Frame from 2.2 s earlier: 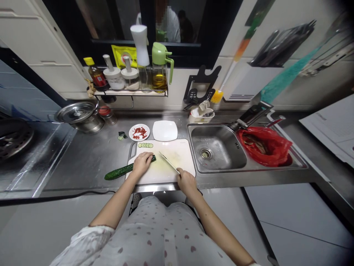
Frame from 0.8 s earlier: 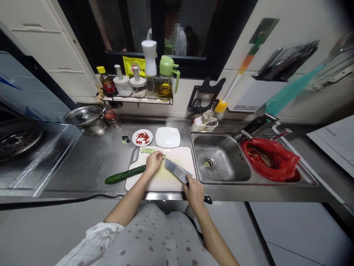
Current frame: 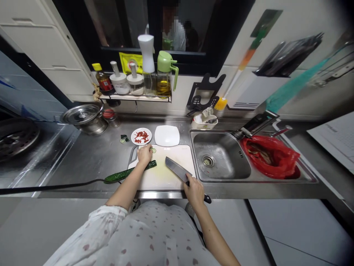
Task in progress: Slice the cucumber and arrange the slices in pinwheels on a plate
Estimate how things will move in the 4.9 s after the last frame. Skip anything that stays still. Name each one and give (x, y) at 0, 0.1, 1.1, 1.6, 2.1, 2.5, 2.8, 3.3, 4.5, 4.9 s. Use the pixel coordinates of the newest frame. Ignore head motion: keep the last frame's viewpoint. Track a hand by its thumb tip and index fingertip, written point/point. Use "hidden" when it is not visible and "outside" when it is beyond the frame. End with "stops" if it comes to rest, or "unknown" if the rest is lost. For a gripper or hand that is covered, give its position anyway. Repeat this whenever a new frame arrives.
kitchen knife with black handle: (183, 174) (183, 174) (174, 168) (163, 167) (160, 167) (160, 167) (159, 165) (160, 172) (162, 176) (160, 173)
left hand: (151, 150)/(152, 148) (152, 151)/(153, 149) (150, 158)/(151, 157) (154, 163)/(155, 162) stops
right hand: (186, 182)/(187, 174) (186, 182)/(187, 174) (177, 174)/(175, 174) (166, 173)/(166, 172) (163, 174)/(163, 173) (162, 174)/(162, 173) (161, 173)/(161, 171) (164, 179)/(163, 178) stops

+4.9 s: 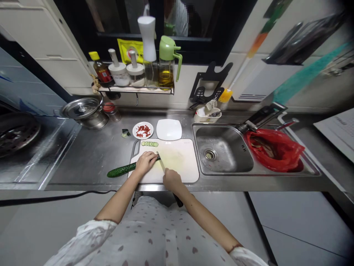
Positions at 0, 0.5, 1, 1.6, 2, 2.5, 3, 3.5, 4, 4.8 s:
kitchen knife with black handle: (163, 167) (162, 165) (162, 166) (162, 166) (161, 162) (164, 169) (168, 173) (175, 169) (179, 169) (182, 167)
thin cucumber slice: hidden hidden hidden hidden hidden hidden hidden (166, 158) (166, 157) (160, 149)
left hand: (156, 157)/(158, 157) (156, 158)/(158, 157) (156, 158)/(158, 157) (156, 157)/(158, 157) (156, 158)/(158, 157) (156, 157)/(158, 157) (156, 157)/(157, 156) (154, 153)/(155, 151) (165, 157)/(167, 154) (158, 148)/(160, 148)
right hand: (167, 175)/(165, 174) (165, 173)/(164, 171) (166, 175)/(165, 173) (166, 174)/(164, 172) (164, 170)/(162, 168) (168, 177)/(166, 176) (173, 181)/(171, 181) (178, 175)/(178, 170) (179, 176)/(180, 165) (185, 175)/(186, 166)

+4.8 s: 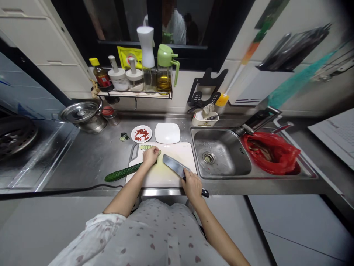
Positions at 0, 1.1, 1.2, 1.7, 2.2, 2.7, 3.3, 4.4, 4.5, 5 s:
kitchen knife with black handle: (180, 171) (179, 169) (178, 168) (169, 165) (162, 165) (160, 163) (162, 171) (160, 168) (160, 169) (161, 170)
left hand: (157, 152)/(159, 151) (154, 149)/(155, 147) (153, 149)/(154, 147) (154, 160)/(155, 159) stops
right hand: (184, 179)/(185, 170) (182, 176)/(182, 170) (182, 175)/(182, 170) (172, 172)/(171, 174) (163, 169)/(163, 169) (162, 170)/(162, 170) (166, 179)/(165, 179) (163, 176)/(162, 176) (164, 178)/(163, 178) (164, 179)/(163, 178)

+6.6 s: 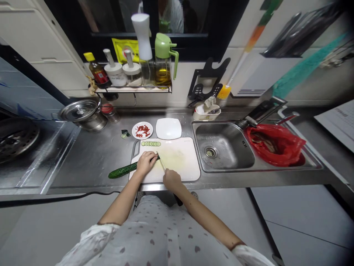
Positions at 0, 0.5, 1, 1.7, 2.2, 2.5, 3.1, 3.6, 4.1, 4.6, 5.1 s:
kitchen knife with black handle: (163, 166) (163, 165) (168, 173) (178, 169) (180, 169) (184, 169) (184, 168) (185, 167) (182, 164) stops
long dark green cucumber: (133, 166) (133, 167) (133, 167) (133, 167) (133, 167) (133, 167) (133, 167) (133, 167) (134, 165) (129, 159) (119, 157)
thin cucumber slice: hidden hidden hidden (166, 159) (166, 154) (160, 147) (161, 144) stops
left hand: (157, 157)/(158, 156) (156, 157)/(158, 157) (157, 157)/(158, 156) (165, 159)/(165, 156) (165, 154)/(164, 153) (158, 148)/(159, 146) (158, 143)/(159, 144) (157, 152)/(155, 150) (139, 168)/(141, 161) (135, 162)/(134, 155) (126, 156)/(121, 151)
right hand: (167, 175)/(166, 175) (166, 173)/(165, 171) (174, 182)/(173, 181) (181, 173)/(180, 164) (184, 175)/(184, 166) (189, 176)/(188, 168) (189, 175)/(188, 167) (188, 173)/(188, 166) (185, 169)/(185, 164) stops

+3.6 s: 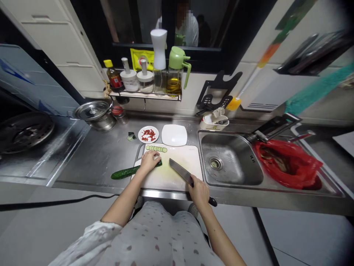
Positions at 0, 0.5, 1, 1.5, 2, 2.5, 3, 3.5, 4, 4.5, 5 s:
kitchen knife with black handle: (187, 177) (184, 173) (185, 173) (185, 173) (184, 172) (185, 173) (187, 175) (186, 173) (176, 176) (174, 175) (172, 175)
long dark green cucumber: (136, 170) (137, 168) (132, 162) (123, 158) (122, 160) stops
thin cucumber slice: (165, 150) (165, 150) (165, 150) (165, 150) (165, 150) (165, 150) (165, 150) (162, 156) (157, 161) stops
left hand: (160, 157)/(159, 155) (141, 172)/(144, 165) (138, 166)/(137, 158) (129, 158)/(125, 153) (130, 159)/(125, 153) (149, 151)/(148, 147) (164, 151)/(164, 148) (159, 156)/(160, 155) (153, 159)/(154, 158) stops
right hand: (190, 183)/(191, 176) (187, 178)/(188, 173) (188, 179)/(189, 173) (188, 179)/(189, 174) (187, 178)/(187, 173) (188, 176)/(189, 173) (189, 178)/(190, 174) (189, 177)/(189, 174) (180, 178)/(181, 180) (180, 178)/(179, 180) (180, 181)/(177, 180)

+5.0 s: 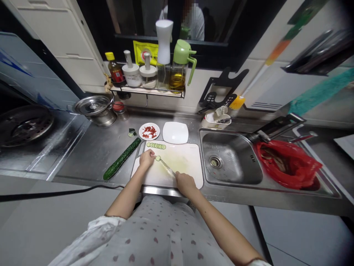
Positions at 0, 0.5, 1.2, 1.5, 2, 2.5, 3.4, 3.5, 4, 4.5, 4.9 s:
kitchen knife with black handle: (173, 172) (172, 170) (170, 168) (171, 166) (172, 164) (172, 164) (189, 172) stops
thin cucumber slice: (158, 158) (158, 158) (158, 158) (158, 158) (158, 158) (158, 158) (157, 156) (154, 154) (150, 151) stops
left hand: (155, 156)/(154, 155) (154, 156)/(154, 154) (155, 156)/(154, 155) (155, 157)/(154, 154) (155, 157)/(154, 154) (155, 157)/(154, 154) (156, 155)/(155, 155) (152, 153)/(152, 153) (147, 151)/(148, 149) (160, 148)/(160, 145) (163, 147)/(164, 145)
right hand: (181, 179)/(178, 178) (179, 176)/(176, 175) (178, 174)/(174, 173) (178, 171)/(175, 171) (179, 166)/(176, 168) (179, 166)/(177, 167) (191, 177)/(191, 172) (191, 177)/(190, 176) (190, 176)/(191, 180) stops

